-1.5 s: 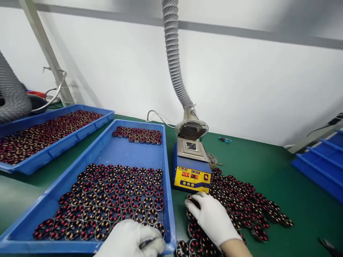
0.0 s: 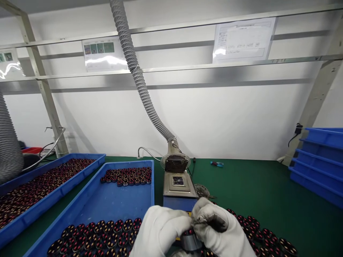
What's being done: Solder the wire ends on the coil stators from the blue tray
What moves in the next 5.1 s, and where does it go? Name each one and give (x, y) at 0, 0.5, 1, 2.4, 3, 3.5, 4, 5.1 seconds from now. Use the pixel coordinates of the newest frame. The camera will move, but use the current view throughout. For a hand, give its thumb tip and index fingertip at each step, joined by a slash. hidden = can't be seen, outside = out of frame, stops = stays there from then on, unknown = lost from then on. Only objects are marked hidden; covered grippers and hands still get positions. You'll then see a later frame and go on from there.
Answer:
black coil stator with red windings: (191, 238) (182, 226) (176, 221) (173, 227) (168, 226) (178, 225) hidden (175, 232)
left hand: (193, 250)/(192, 222) (179, 236)/(180, 212) (160, 213)/(170, 214) (173, 225)/(171, 221) (154, 221)/(161, 215) (188, 249)/(183, 212) (156, 216)/(161, 203) (155, 241)/(164, 218)
right hand: (193, 221)/(197, 232) (189, 212)/(184, 201) (177, 220)/(172, 204) (174, 222)/(168, 209) (175, 222)/(169, 210) (189, 213)/(179, 208) unknown

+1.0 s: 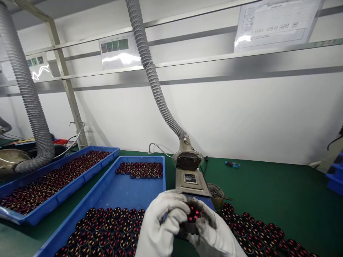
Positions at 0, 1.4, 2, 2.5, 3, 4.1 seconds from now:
black coil stator with red windings: (192, 218) (190, 223) (185, 222) (195, 222) hidden (193, 228)
left hand: (177, 208)/(186, 210) (192, 221)/(189, 217) (171, 214)/(178, 209) (208, 247)/(202, 209) (173, 210)/(178, 198) (172, 234)/(182, 213)
right hand: (194, 216)/(188, 201) (191, 218)/(183, 205) (192, 219)/(184, 206) (205, 212)/(194, 206) unknown

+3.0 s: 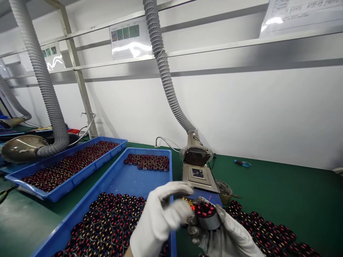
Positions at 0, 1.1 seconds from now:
left hand: (186, 201)/(193, 191) (185, 224)/(197, 206)

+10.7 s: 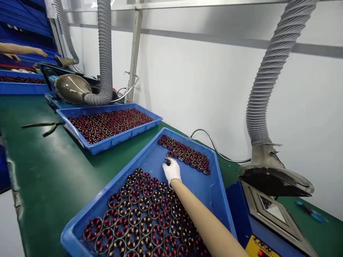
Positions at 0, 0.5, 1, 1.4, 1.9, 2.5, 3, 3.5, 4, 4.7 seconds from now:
right hand: (162, 160)/(164, 156) (158, 156)/(160, 152) outside outside unknown

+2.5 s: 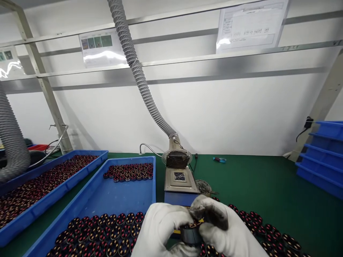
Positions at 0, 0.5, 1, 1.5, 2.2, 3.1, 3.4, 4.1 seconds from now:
black coil stator with copper windings: (191, 232) (181, 222) (176, 220) (173, 228) (170, 221) (171, 228) (175, 224) (171, 230)
left hand: (192, 238)/(192, 221) (180, 225)/(179, 209) (162, 211)/(172, 215) (171, 222)/(177, 216) (158, 220)/(165, 204) (161, 215)/(165, 215) (161, 233)/(170, 221) (167, 208)/(171, 207)
right hand: (198, 220)/(194, 219) (193, 210)/(192, 199) (181, 220)/(174, 207) (177, 217)/(169, 209) (174, 216)/(168, 207) (179, 219)/(168, 212) (182, 217)/(174, 208) unknown

